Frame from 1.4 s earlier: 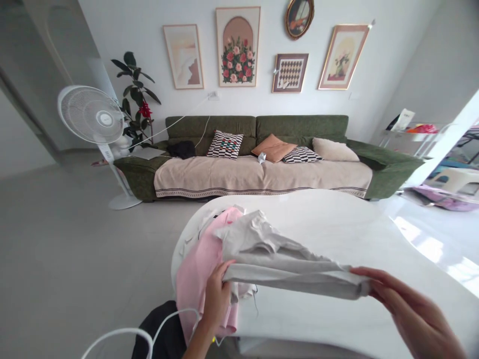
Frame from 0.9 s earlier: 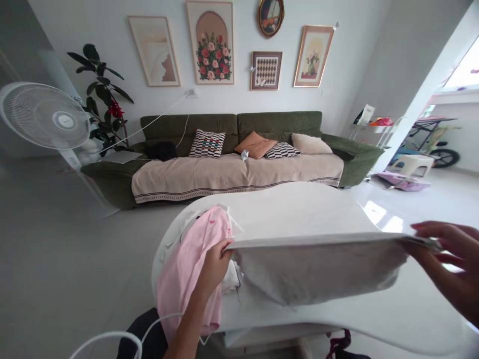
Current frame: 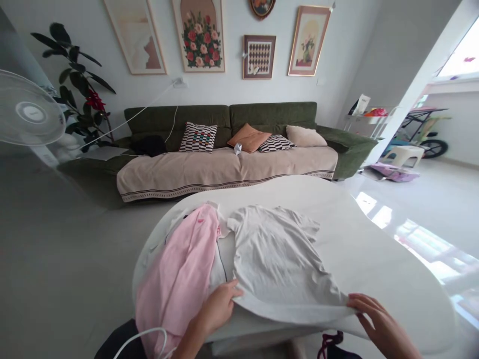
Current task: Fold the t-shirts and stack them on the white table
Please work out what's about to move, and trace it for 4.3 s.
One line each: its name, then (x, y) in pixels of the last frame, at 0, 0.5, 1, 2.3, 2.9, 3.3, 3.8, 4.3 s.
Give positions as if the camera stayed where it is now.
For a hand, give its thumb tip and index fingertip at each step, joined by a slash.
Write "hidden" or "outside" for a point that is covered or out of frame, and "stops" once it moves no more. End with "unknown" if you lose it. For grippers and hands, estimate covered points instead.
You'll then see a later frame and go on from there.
light grey t-shirt with blue lettering: (278, 259) (277, 260) (271, 250) (278, 256) (274, 255) (273, 254) (272, 245) (271, 244)
left hand: (231, 306)/(247, 296) (237, 228)/(232, 221) (231, 220)/(232, 210) (272, 283)/(269, 260) (283, 327)/(274, 286) (260, 243)/(251, 230) (252, 224)/(246, 215) (253, 222)/(247, 213)
right hand: (358, 316)/(349, 308) (319, 236)/(325, 233) (298, 218)/(295, 209) (406, 305)/(405, 302) (296, 282)/(295, 263) (288, 243)/(291, 232) (300, 218)/(305, 214) (295, 213)/(295, 205)

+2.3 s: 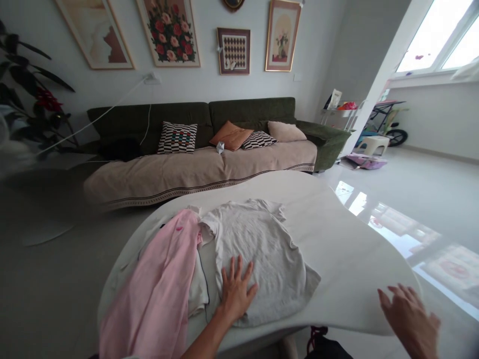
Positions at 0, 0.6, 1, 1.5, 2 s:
light grey t-shirt with blue lettering: (260, 257) (257, 257) (256, 255) (256, 245) (254, 244)
left hand: (255, 287)/(251, 263) (266, 335)/(256, 291) (242, 246)/(233, 233) (234, 226)/(228, 217) (235, 224)/(229, 215)
right hand: (379, 290)/(378, 286) (279, 281)/(279, 262) (271, 241)/(274, 230) (282, 215)/(287, 210) (277, 210)/(277, 202)

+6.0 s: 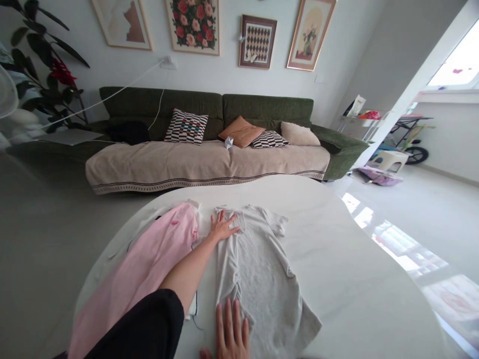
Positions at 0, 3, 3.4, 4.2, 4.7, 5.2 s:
light grey t-shirt with blue lettering: (258, 269) (235, 264) (243, 275) (245, 276) (240, 288) (239, 319)
left hand: (239, 229)/(235, 216) (265, 298)/(269, 294) (254, 235)/(253, 223) (262, 259)/(248, 234) outside/(237, 329) outside
right hand: (201, 346)/(216, 308) (247, 241)/(248, 227) (256, 271)/(255, 253) unknown

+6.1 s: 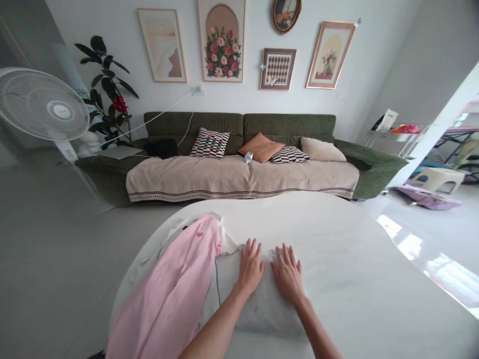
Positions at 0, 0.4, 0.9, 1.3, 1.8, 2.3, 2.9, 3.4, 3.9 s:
light grey t-shirt with blue lettering: (269, 294) (269, 294) (275, 291) (266, 283) (297, 318) (299, 320) (295, 320) (295, 325) (296, 321)
left hand: (259, 260)/(259, 244) (260, 267)/(257, 251) (249, 299)/(246, 288) (248, 267)/(249, 257) (257, 319)/(254, 309) (259, 273)/(259, 273) (260, 273)/(252, 256) (287, 323)/(268, 269) (270, 317)/(256, 286)
right hand: (276, 263)/(279, 249) (270, 271)/(275, 254) (253, 337)/(257, 292) (277, 273)/(271, 263) outside (313, 278)/(315, 274) (303, 278)/(304, 262) (292, 281)/(298, 263) (318, 310)/(330, 302)

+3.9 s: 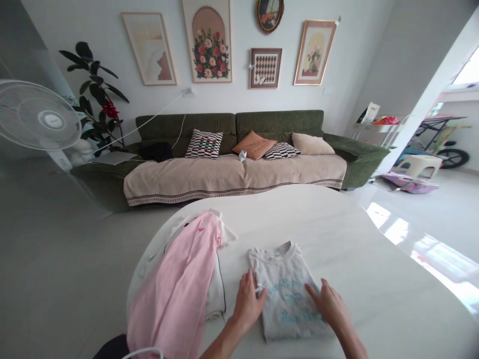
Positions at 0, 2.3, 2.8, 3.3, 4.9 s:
light grey t-shirt with blue lettering: (288, 292) hidden (325, 224) stops
pink t-shirt: (176, 284) (176, 284) (176, 284) (184, 284) (262, 274)

